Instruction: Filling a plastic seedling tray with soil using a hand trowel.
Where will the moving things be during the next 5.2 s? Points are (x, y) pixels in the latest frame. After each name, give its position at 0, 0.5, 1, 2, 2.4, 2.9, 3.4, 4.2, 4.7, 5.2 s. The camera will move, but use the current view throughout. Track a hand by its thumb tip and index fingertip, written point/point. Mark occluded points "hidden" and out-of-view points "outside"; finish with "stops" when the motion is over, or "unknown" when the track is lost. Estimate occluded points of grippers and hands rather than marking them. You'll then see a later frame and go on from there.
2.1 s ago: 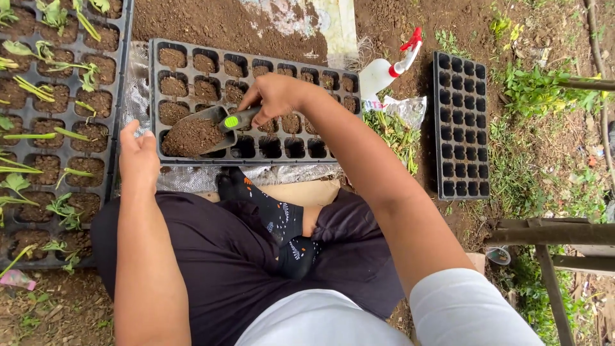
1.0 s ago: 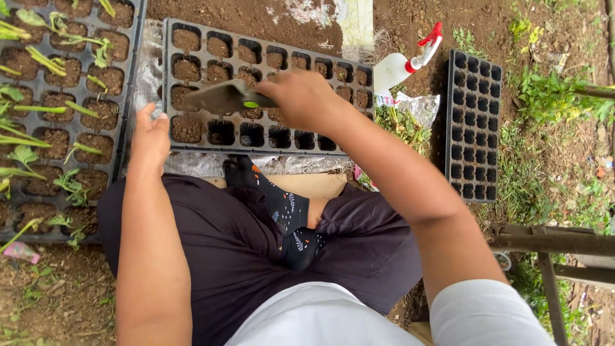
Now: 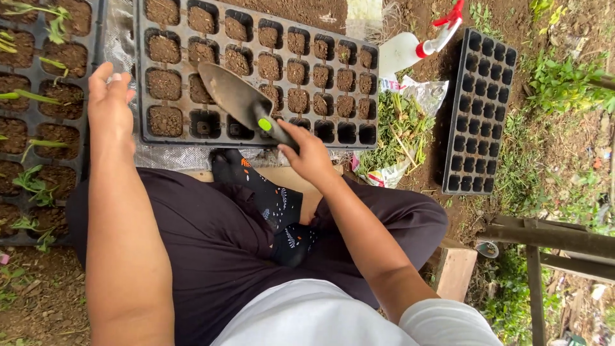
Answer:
hand trowel with black and green handle: (252, 111) (288, 90) (362, 110) (388, 134) (390, 114) (324, 62) (329, 34) (284, 15) (301, 39) (269, 101)
left hand: (116, 82)/(111, 67) (149, 92)/(146, 74) (315, 252)/(322, 244) (283, 254)/(284, 239) (247, 222)/(235, 222) (198, 212)/(202, 203) (53, 31)/(26, 2) outside outside outside
right hand: (282, 149)/(282, 121) (301, 139)/(307, 113) (395, 153)/(400, 119) (419, 179)/(425, 149) (425, 154)/(432, 130) (372, 90)/(372, 75) (353, 42)/(357, 31) (305, 17)/(306, 14) (328, 46)/(329, 39) (296, 96)/(296, 86)

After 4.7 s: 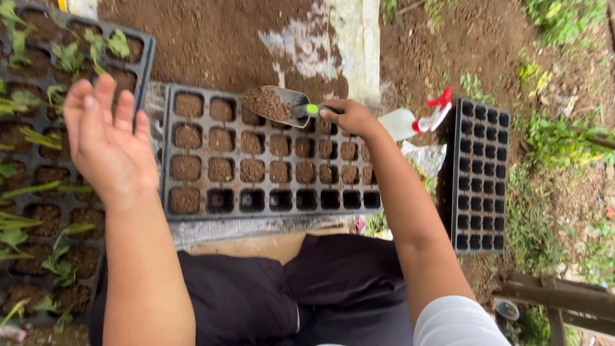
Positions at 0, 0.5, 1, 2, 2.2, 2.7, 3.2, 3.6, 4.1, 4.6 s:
hand trowel with black and green handle: (298, 110) (271, 167) (247, 170) (277, 109) (307, 89) (262, 76) (298, 129) (298, 183) (284, 186) (330, 185)
left hand: (90, 105)/(85, 88) (50, 129)/(48, 99) (48, 131)/(50, 101) (53, 117)/(52, 93) (63, 113)/(55, 93) (88, 104)/(84, 86) (95, 108)/(93, 90) (84, 135)/(81, 115) (70, 145)/(81, 109) (80, 141)/(97, 104)
right hand: (322, 115)/(323, 108) (296, 163)/(295, 152) (264, 158)/(265, 144) (303, 118)/(305, 104) (323, 96)/(329, 88) (279, 81)/(280, 79) (324, 140)/(320, 131) (326, 183)/(321, 172) (304, 178)/(306, 169) (357, 201)/(358, 184)

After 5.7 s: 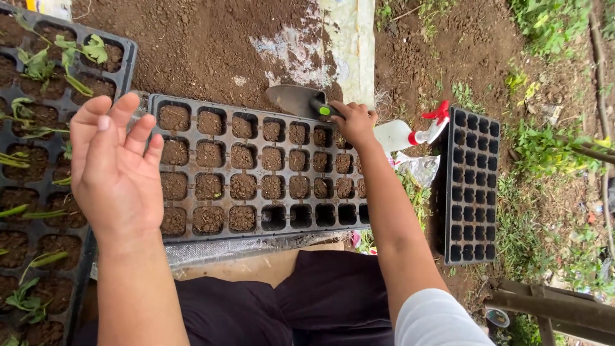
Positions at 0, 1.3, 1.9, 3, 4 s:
hand trowel with black and green handle: (312, 106) (325, 152) (333, 203) (324, 212) (331, 200)
left hand: (106, 125)/(103, 104) (112, 167)/(108, 144) (209, 226)/(214, 216) (289, 247)/(258, 233) (290, 246)/(255, 232)
right hand: (333, 117)/(332, 105) (351, 159)/(339, 151) (362, 202)/(349, 193) (350, 211)/(345, 194) (363, 207)/(352, 191)

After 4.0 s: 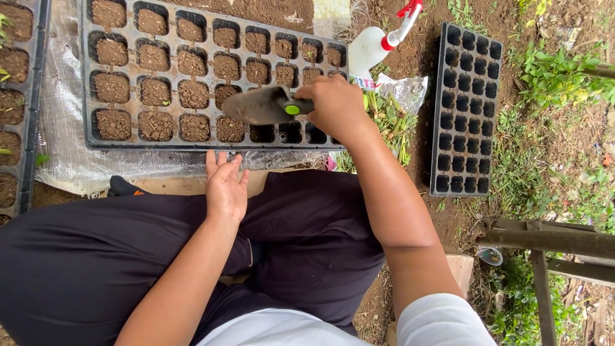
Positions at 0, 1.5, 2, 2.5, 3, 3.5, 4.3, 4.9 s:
hand trowel with black and green handle: (277, 108) outside outside outside (278, 49) (313, 129) (297, 110) (315, 31)
left hand: (237, 160)/(207, 151) (245, 179)/(223, 162) (251, 181)/(231, 161) (250, 182)/(231, 163) (248, 175)/(216, 159) (246, 172)/(217, 158) (247, 171)/(219, 157) (247, 173)/(228, 158)
right hand: (312, 117)/(301, 99) (299, 11)/outside outside (247, 12)/outside (304, 72)/(297, 55) (340, 134)/(328, 120) (329, 103)/(312, 100) (341, 61)/(337, 34)

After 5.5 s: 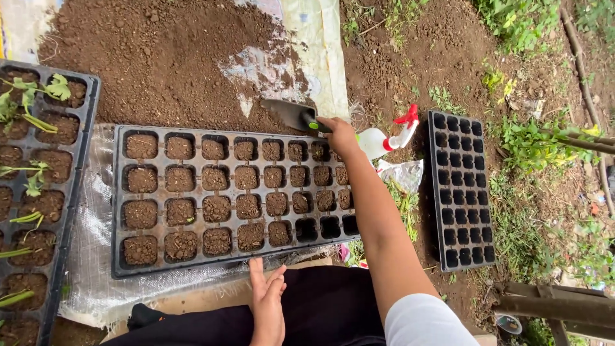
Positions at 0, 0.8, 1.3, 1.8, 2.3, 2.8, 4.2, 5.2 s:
hand trowel with black and green handle: (304, 119) (276, 126) (268, 123) (290, 123) (350, 185) (357, 218) (357, 214) (280, 117)
left hand: (279, 282)/(256, 259) (282, 284)/(257, 262) (283, 288)/(259, 266) (283, 287)/(258, 269) (282, 268)/(254, 250) (279, 264)/(251, 245) (275, 271)/(252, 254) (48, 184)/(39, 152)
right hand: (331, 135)/(320, 117) (295, 132)/(287, 123) (282, 125)/(280, 122) (308, 131)/(304, 125) (366, 196)/(362, 182) (376, 224)/(372, 211) (381, 227)/(373, 208) (295, 129)/(299, 118)

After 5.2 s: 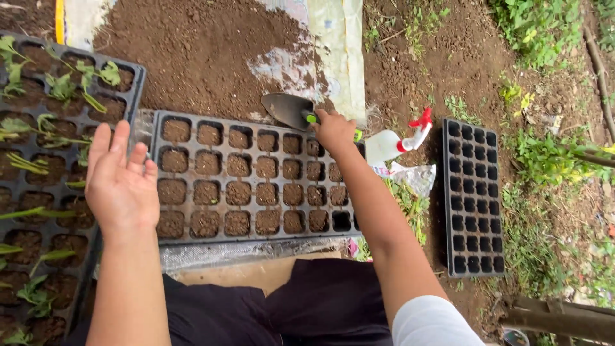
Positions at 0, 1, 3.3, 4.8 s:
hand trowel with black and green handle: (302, 114) (277, 111) (375, 204) (240, 101)
left hand: (114, 150)/(105, 125) (135, 141)/(121, 118) (112, 157)/(114, 142) (136, 140)/(124, 118)
right hand: (314, 126)/(319, 117) (291, 120)/(291, 116) (396, 222)/(396, 205) (251, 109)/(254, 105)

